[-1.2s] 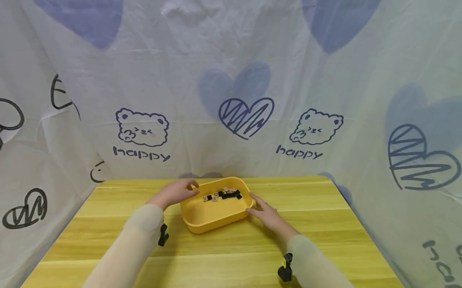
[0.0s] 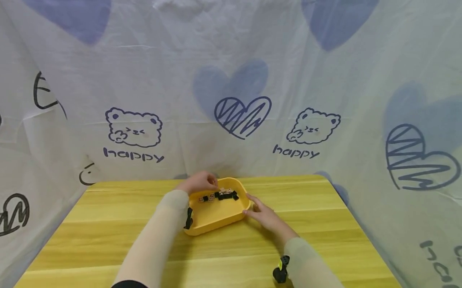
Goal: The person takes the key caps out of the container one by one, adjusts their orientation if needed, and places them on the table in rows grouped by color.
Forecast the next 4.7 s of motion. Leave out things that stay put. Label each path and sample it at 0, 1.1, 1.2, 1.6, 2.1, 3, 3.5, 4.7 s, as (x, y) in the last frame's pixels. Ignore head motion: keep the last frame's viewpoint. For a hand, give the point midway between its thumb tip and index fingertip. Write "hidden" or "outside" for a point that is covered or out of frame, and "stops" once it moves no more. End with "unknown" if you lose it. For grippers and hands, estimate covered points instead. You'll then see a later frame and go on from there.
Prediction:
black key cap: (226, 196) (226, 196) (226, 196) (226, 197) (225, 197) (225, 199) (230, 205) (245, 241)
left hand: (217, 186) (224, 196) (223, 197) (221, 196) (220, 197) (228, 199) (230, 205) (244, 236)

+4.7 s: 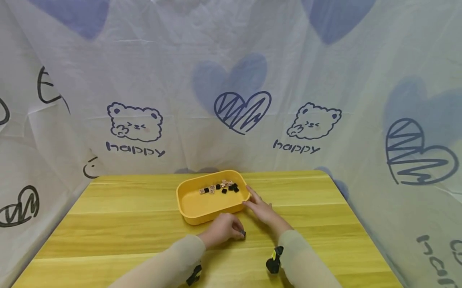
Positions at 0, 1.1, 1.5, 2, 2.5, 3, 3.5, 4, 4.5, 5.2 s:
left hand: (243, 230) (245, 233) (243, 227) (238, 203) (230, 191) (230, 187) (228, 187) (225, 191) (221, 191) (226, 192)

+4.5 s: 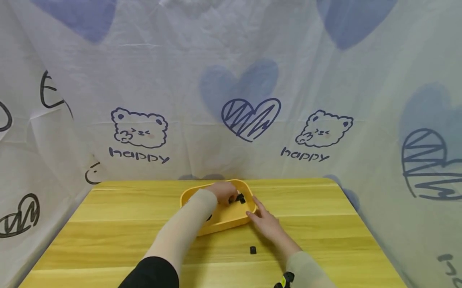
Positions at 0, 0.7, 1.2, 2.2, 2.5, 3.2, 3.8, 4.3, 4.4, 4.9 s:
black key cap: (230, 202) (231, 199) (234, 201) (239, 217) (240, 226) (240, 246) (243, 248) stops
left hand: (226, 199) (232, 200) (233, 199) (238, 214) (239, 223) (240, 242) stops

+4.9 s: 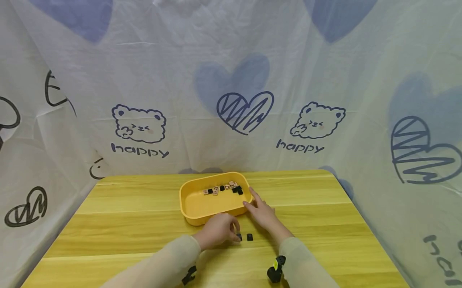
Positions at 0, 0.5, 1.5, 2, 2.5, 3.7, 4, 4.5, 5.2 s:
black key cap: (240, 192) (240, 192) (240, 192) (240, 192) (240, 192) (237, 196) (236, 198) (232, 195) (226, 198)
left hand: (238, 232) (238, 216) (233, 188) (234, 188) (239, 191) (236, 194) (234, 197) (228, 198) (226, 200)

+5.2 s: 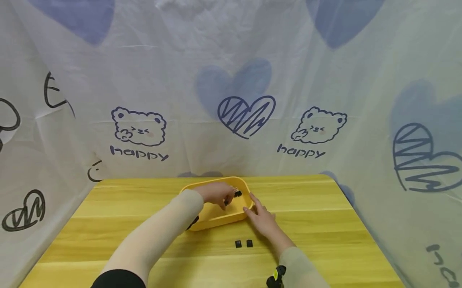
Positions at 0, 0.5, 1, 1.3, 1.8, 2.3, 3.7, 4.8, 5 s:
black key cap: (226, 202) (225, 200) (225, 211) (226, 219) (226, 228) (227, 239) (229, 243) stops
left hand: (226, 204) (226, 203) (226, 211) (228, 217) (228, 226) (228, 238) (229, 241) (230, 222) (231, 215)

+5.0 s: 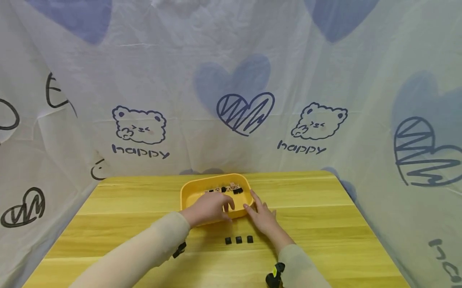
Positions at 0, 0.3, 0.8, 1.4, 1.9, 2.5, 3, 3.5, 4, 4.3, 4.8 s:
black key cap: (224, 189) (224, 189) (224, 189) (224, 189) (225, 190) (223, 194) (224, 197) (224, 192) (225, 193) (225, 197) (226, 205)
left hand: (231, 212) (229, 201) (228, 193) (226, 188) (227, 189) (223, 193) (225, 195) (226, 193) (227, 194) (227, 198) (226, 204)

